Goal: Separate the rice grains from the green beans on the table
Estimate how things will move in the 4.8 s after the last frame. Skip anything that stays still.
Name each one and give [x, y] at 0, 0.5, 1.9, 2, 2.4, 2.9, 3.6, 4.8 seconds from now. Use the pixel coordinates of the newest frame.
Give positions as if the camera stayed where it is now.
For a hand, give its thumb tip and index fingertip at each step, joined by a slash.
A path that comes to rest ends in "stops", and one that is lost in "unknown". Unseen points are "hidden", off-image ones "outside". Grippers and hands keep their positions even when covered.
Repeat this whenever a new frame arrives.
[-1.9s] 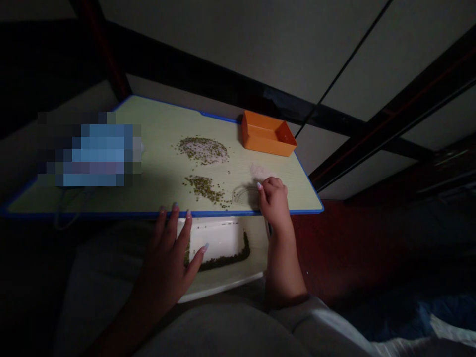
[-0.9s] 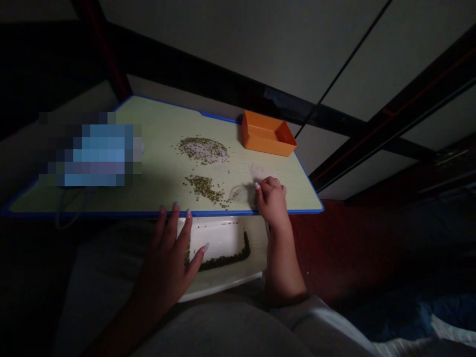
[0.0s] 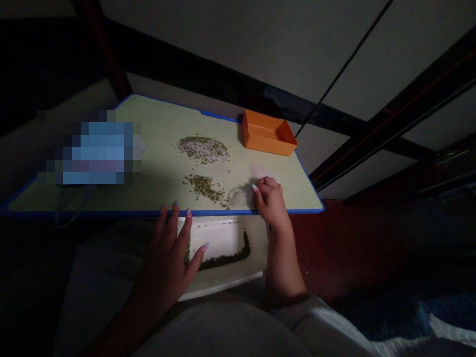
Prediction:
clear plastic protractor: [240, 195] [237, 197] [240, 194] [239, 194] [235, 195] [235, 198] [232, 195] [231, 196]
right hand: [254, 188]/[253, 197] [251, 188]/[251, 198] [255, 185]/[253, 195] [254, 185]/[253, 196] [247, 186]/[247, 197] [247, 188]/[247, 197] [244, 188]/[245, 198] [242, 189]/[242, 198]

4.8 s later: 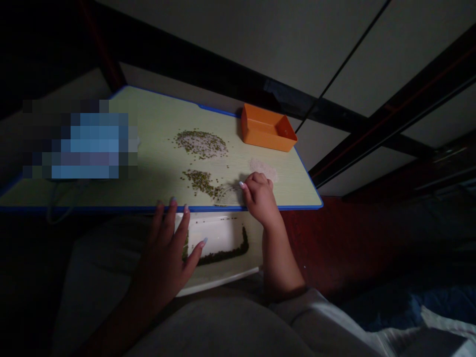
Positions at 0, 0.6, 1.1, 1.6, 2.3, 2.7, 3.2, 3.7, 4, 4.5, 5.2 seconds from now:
clear plastic protractor: [229, 191] [229, 191] [229, 191] [227, 191] [224, 190] [233, 187] [246, 176] [236, 169] [218, 170] [207, 180] [248, 177]
right hand: [241, 184]/[241, 194] [242, 184]/[242, 194] [242, 184]/[242, 194] [240, 184]/[241, 194] [236, 185]/[237, 193] [244, 181]/[245, 189] [258, 175]/[255, 183] [243, 169]/[244, 177] [224, 172]/[227, 176] [215, 181]/[216, 183] [266, 174]/[259, 180]

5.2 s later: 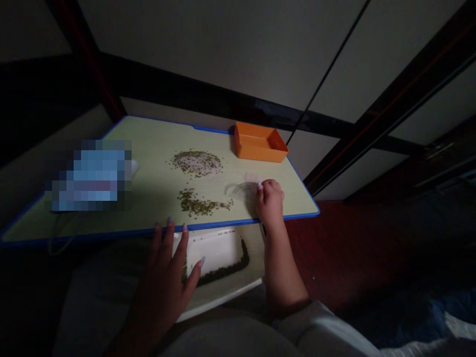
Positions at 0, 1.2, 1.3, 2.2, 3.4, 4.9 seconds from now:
clear plastic protractor: [244, 191] [239, 200] [239, 200] [242, 203] stops
right hand: [261, 186]/[255, 193] [253, 194]/[249, 198] [253, 194]/[249, 198] [256, 196]/[254, 204] [255, 196]/[253, 203] [252, 194]/[250, 203]

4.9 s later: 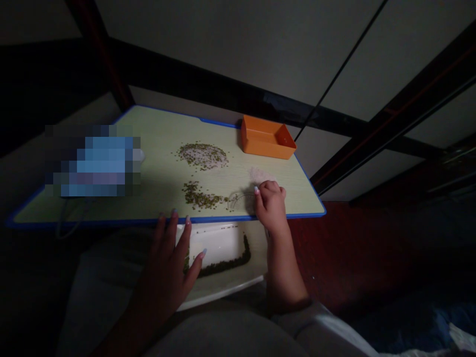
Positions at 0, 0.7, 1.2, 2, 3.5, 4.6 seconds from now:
clear plastic protractor: [242, 199] [237, 203] [237, 201] [226, 204] [234, 195] [239, 197]
right hand: [257, 190]/[254, 199] [248, 193]/[248, 201] [250, 192]/[248, 201] [236, 196]/[235, 203] [247, 190]/[246, 197] [253, 190]/[251, 197]

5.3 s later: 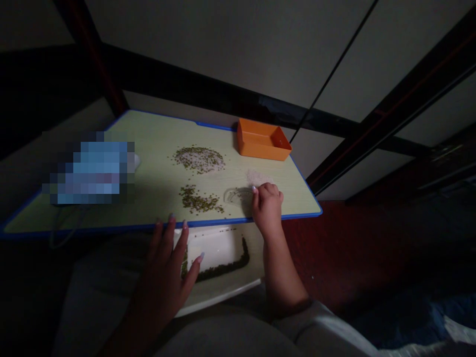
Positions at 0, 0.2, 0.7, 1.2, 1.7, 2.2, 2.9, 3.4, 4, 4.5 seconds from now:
right hand: [254, 190]/[251, 197] [251, 192]/[248, 198] [247, 193]/[246, 201] [246, 193]/[245, 201] [250, 191]/[248, 198] [248, 193]/[246, 202] [250, 192]/[247, 200] [247, 192]/[245, 199] stops

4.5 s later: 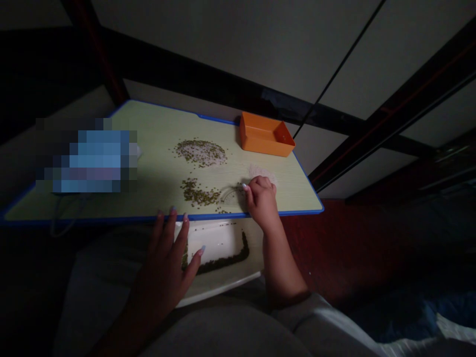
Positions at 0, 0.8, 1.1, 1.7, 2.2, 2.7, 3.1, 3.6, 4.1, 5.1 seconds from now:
clear plastic protractor: [232, 194] [233, 198] [231, 198] [230, 197] [229, 201] [230, 196] [227, 199] [230, 192] [256, 181] [207, 195]
right hand: [245, 186]/[244, 195] [246, 189]/[245, 197] [244, 189]/[244, 198] [242, 189]/[243, 197] [239, 190]/[240, 197] [240, 190]/[241, 197] [238, 190]/[238, 196] [241, 189]/[240, 195] [269, 182]/[264, 188] [212, 198]/[217, 201]

